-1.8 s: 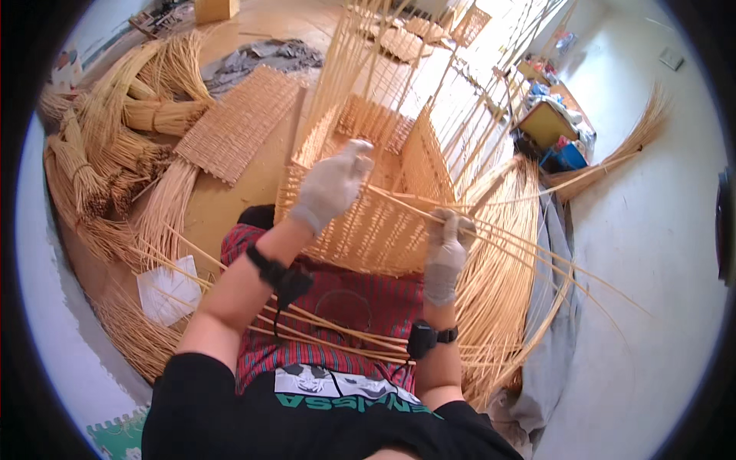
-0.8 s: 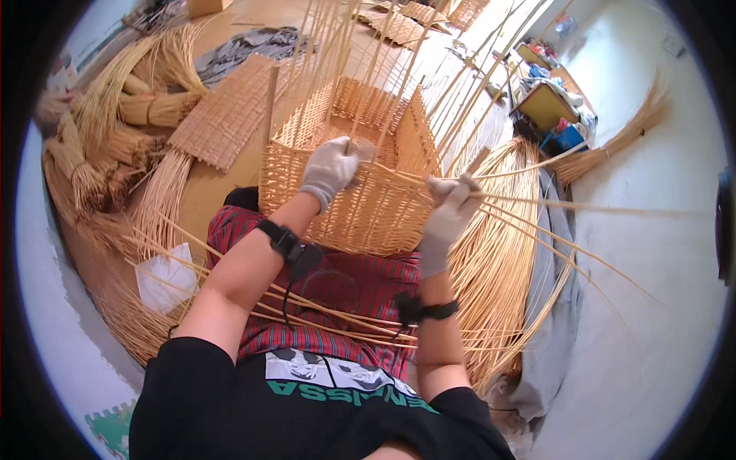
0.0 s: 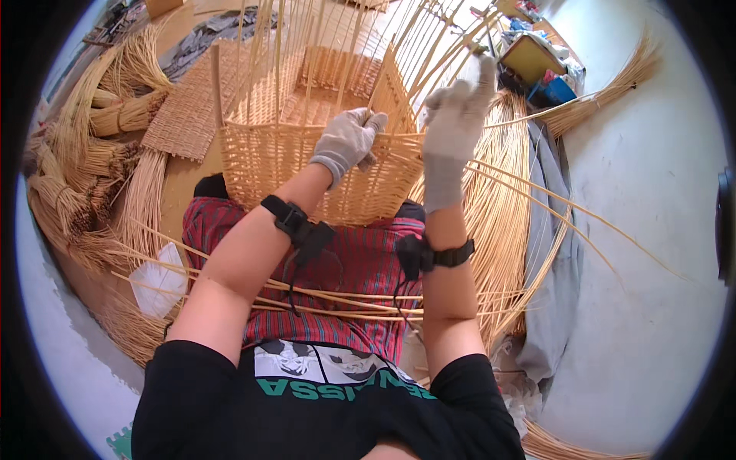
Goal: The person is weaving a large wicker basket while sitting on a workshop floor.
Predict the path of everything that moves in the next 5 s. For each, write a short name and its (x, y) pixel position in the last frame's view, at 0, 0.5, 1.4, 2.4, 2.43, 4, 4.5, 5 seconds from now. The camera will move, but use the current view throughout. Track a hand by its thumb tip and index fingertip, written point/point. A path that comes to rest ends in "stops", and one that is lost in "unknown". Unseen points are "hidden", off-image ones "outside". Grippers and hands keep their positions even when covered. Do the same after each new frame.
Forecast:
large wicker basket: (320, 140) (325, 134) (321, 145) (321, 145) (321, 145) (320, 125) (324, 127) (326, 133)
long wicker strand: (460, 71) (491, 106) hidden hidden hidden hidden hidden hidden
long wicker strand: hidden hidden (253, 273) (352, 190) (354, 190) (355, 151) (378, 153) (311, 37)
left hand: (384, 115)/(378, 130) (385, 125)/(373, 134) (182, 217)/(186, 207) (220, 198)/(229, 193) (216, 188)/(225, 180) (217, 71)/(242, 111) (259, 134)/(252, 118) (265, 126)/(253, 117)
right hand: (451, 90)/(478, 75) (491, 84)/(482, 81) (296, 292)/(295, 278) (346, 218)/(337, 204) (348, 206)/(336, 192) (330, 143)/(335, 162) (331, 142)/(339, 144) (287, 57)/(301, 27)

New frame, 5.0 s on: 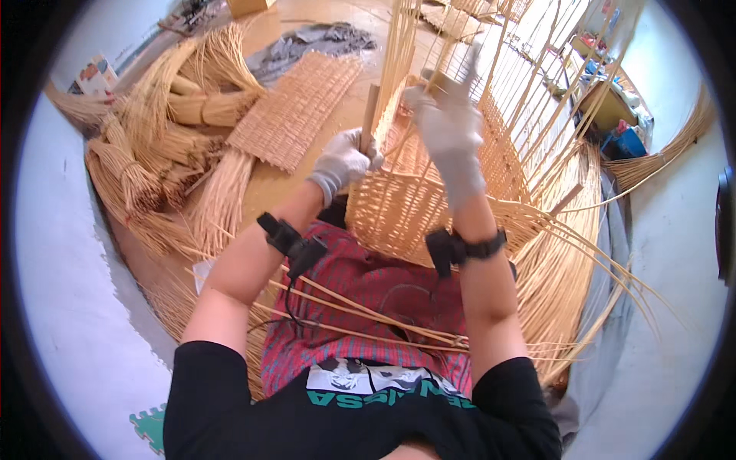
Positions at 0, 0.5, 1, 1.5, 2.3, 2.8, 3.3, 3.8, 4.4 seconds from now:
long wicker strand: (443, 86) (493, 251) (520, 168) (564, 215) (534, 119) (596, 228) (576, 118) (613, 214) (594, 224)
left hand: (383, 162)/(373, 151) (397, 143)/(368, 149) (431, 176)/(414, 174) (449, 166)/(427, 160) (477, 179)/(460, 183) (489, 158)/(478, 151) (516, 186)/(503, 188) (524, 195)/(513, 182) (524, 214)/(549, 181)
right hand: (423, 104)/(437, 75) (443, 200)/(441, 191) (500, 161)/(514, 147) (516, 211)/(520, 200) (522, 130)/(526, 105) (557, 204)/(559, 199) (565, 132)/(575, 118) (617, 209)/(622, 199) (615, 211)/(621, 197)

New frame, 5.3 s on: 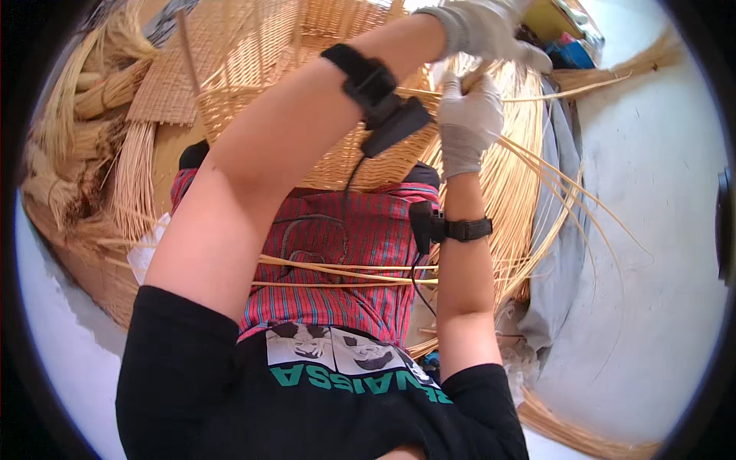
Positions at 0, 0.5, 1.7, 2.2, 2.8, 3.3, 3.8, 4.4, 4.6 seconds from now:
large wicker basket: (316, 92) (304, 105) (304, 105) (304, 105) (316, 91) (317, 96) (317, 95) (313, 98) (312, 97)
long wicker strand: hidden (233, 292) (265, 256) (324, 163) (361, 138) (388, 72) (416, 112) (481, 123) outside
left hand: (536, 57)/outside (108, 245)/(108, 236) (186, 246)/(188, 237) (234, 162)/(234, 154) (202, 118)/(201, 100) (261, 99)/(259, 104) (265, 96)/(258, 105) (302, 69)/(300, 63) (326, 83)/(322, 97)
right hand: (448, 81)/(463, 90) (317, 205)/(310, 191) (351, 268)/(346, 261) (383, 165)/(383, 153) (429, 150)/(429, 151) (413, 65)/(426, 68) (387, 86)/(394, 65) (435, 110)/(457, 107) (376, 10)/outside

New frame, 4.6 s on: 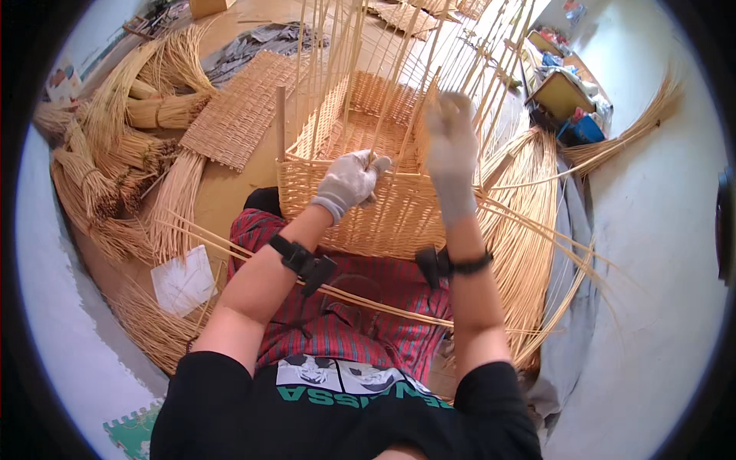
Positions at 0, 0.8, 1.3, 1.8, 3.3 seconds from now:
large wicker basket: (368, 170) (380, 171) (375, 173) (370, 185) (378, 157)
long wicker strand: (449, 103) (538, 207) (524, 190) hidden hidden
long wicker strand: (351, 297) (351, 297) (351, 297) (339, 273) (275, 293)
left hand: (386, 160)/(380, 171) (431, 152)/(420, 137) (437, 166)/(421, 174) (332, 256)/(337, 246) (283, 109)/(308, 138)
right hand: (433, 111)/(445, 98) (513, 193)/(527, 191) (538, 175)/(534, 168) (372, 297)/(361, 282) (263, 275)/(262, 262)

